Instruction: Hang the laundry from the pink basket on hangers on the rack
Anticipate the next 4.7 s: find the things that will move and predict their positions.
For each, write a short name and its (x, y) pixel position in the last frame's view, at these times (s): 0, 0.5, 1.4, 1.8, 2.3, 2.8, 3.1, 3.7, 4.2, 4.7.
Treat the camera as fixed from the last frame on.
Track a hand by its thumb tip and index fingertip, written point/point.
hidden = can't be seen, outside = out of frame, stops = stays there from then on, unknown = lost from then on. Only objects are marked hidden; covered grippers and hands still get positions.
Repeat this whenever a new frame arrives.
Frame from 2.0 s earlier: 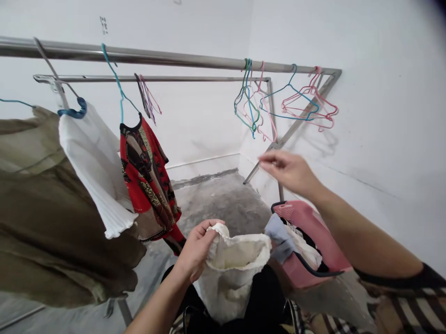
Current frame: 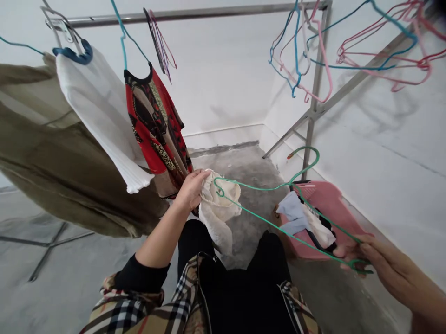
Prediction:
cream lace top: (220, 206) (233, 213) (248, 218) (246, 218) (247, 228) (253, 222) (251, 222) (258, 224) (265, 224) (262, 226)
green hanger: (289, 206) (260, 206) (251, 196) (252, 196) (242, 198) (225, 190) (231, 198) stops
left hand: (214, 171)/(210, 175) (233, 180)/(229, 184) (245, 195)/(247, 189) (244, 195)/(248, 189) (234, 198)/(241, 193) (218, 194)/(223, 188) (221, 202)/(228, 198) (226, 200)/(228, 196) stops
right hand: (357, 252)/(342, 244) (318, 241)/(307, 241) (300, 221)/(301, 210) (275, 216)/(276, 212) (273, 220)/(275, 215) (297, 217)/(295, 211) (307, 214)/(304, 209) (302, 226)/(294, 215) (320, 215)/(306, 207) (311, 228)/(302, 221)

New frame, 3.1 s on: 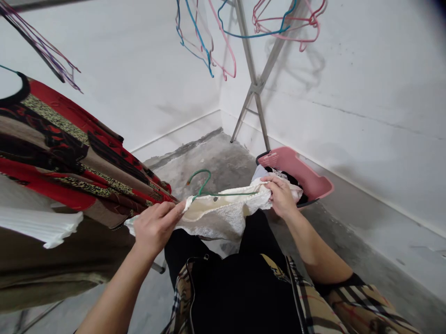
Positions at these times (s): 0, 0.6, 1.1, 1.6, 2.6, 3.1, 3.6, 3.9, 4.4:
cream lace top: (216, 215) (223, 214) (227, 213) (226, 215) (245, 212) (251, 213) (251, 210) (247, 213) (244, 209)
green hanger: (197, 199) (195, 198) (193, 199) (196, 199) (213, 193) (221, 194) (224, 193) (222, 194) (225, 185)
left hand: (179, 209)/(185, 202) (184, 205)/(186, 200) (185, 207)/(188, 202) (184, 207)/(188, 202) (168, 200)/(171, 197) (169, 201)/(169, 195) (183, 201)/(181, 202) (172, 200)/(171, 195) (173, 206)/(171, 200)
right hand: (263, 186)/(261, 183) (259, 200)/(251, 192) (267, 186)/(257, 182) (263, 200)/(257, 196) (282, 192)/(289, 201) (288, 194)/(288, 200) (291, 194)/(289, 199) (290, 194)/(290, 201) (289, 189)/(286, 190)

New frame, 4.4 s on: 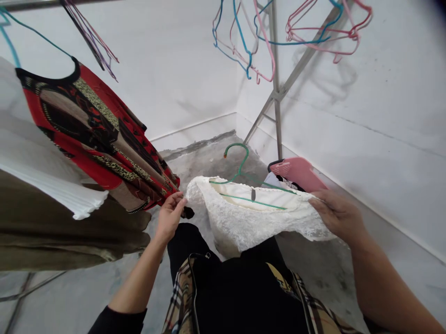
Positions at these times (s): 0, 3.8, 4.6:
cream lace top: (252, 213) (154, 109) (154, 109)
green hanger: (240, 186) hidden (184, 19)
white textured garment: hidden (292, 190) (309, 156)
left hand: (186, 198)/(183, 192) (195, 218)/(193, 217) (278, 199)/(265, 179)
right hand: (309, 199)/(304, 200) (300, 183)/(300, 184) (336, 108)/(330, 95)

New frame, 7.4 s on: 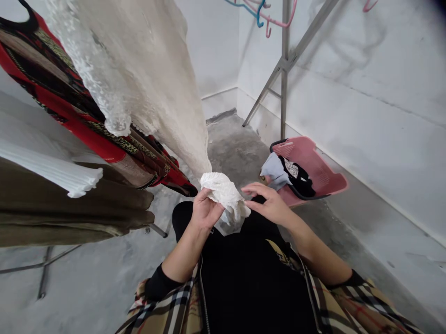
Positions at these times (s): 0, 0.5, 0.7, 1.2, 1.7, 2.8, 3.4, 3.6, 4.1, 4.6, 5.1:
white textured garment: (226, 199) (227, 199) (227, 194) (233, 203) (236, 205) (239, 185) (248, 182) (238, 191) (231, 198) (242, 195) (242, 198)
left hand: (213, 186)/(217, 175) (223, 186)/(217, 177) (225, 187)/(219, 179) (234, 193)/(226, 188) (235, 193)/(230, 191) (239, 202)/(233, 196) (219, 192)/(219, 192) (207, 185)/(209, 181) (212, 182)/(211, 174) (211, 189)/(215, 185) (212, 184)/(214, 183)
right hand: (244, 205)/(240, 194) (240, 203)/(242, 207) (239, 200)/(236, 201) (251, 187)/(250, 192) (258, 188)/(253, 187) (258, 180)/(250, 164) (273, 171)/(277, 152) (266, 174)/(271, 160) (258, 186)/(258, 184) (277, 174)/(274, 175) (281, 174)/(277, 175)

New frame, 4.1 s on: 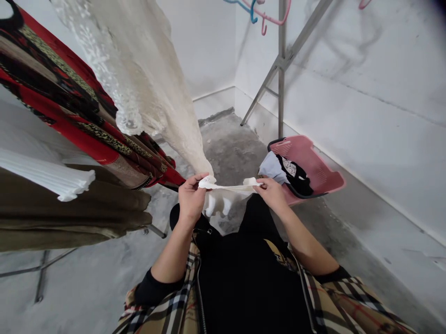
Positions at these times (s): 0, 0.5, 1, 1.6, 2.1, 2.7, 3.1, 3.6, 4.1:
white textured garment: (229, 198) (239, 195) (239, 198) (216, 206) (200, 211) (195, 211) (195, 208) (212, 209) (217, 205)
blue hanger: (247, 7) (247, 7) (247, 7) (247, 7) outside outside (258, 63) (262, 203) (269, 202)
left hand: (209, 182)/(208, 174) (208, 189)/(213, 185) (208, 184)/(211, 183) (195, 176)/(200, 176) (192, 184)/(199, 185) (183, 185)/(190, 188) (184, 177)/(185, 184) (195, 169)/(194, 178) (202, 166)/(200, 173)
right hand: (255, 185)/(255, 183) (274, 173)/(271, 174) (278, 173)/(275, 175) (257, 179)/(254, 181) outside outside (276, 146)/(275, 145) (274, 206)/(265, 203) (290, 206)/(280, 203)

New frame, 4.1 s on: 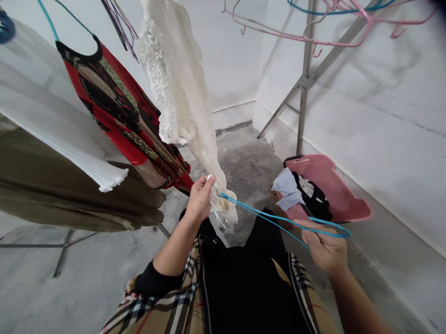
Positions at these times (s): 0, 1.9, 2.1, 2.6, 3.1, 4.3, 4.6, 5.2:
white textured garment: (226, 215) (225, 206) (223, 199) (229, 208) (246, 221) (229, 209) (225, 205) (230, 213)
blue hanger: (279, 221) (278, 211) (267, 211) (262, 211) (262, 208) (256, 186) (246, 180) (250, 186)
left hand: (217, 176)/(214, 181) (212, 176)/(208, 179) (214, 176)/(210, 179) (221, 182)/(219, 186) (240, 205)/(242, 194) (219, 194)/(222, 188) (210, 190)/(212, 182) (213, 193)/(216, 186)
right hand: (302, 229)/(291, 224) (311, 216)/(297, 210) (299, 216)/(290, 212) (282, 212)/(273, 210) (277, 207)/(267, 207) (274, 200)/(268, 200) (272, 201)/(266, 198) (255, 205)/(253, 203)

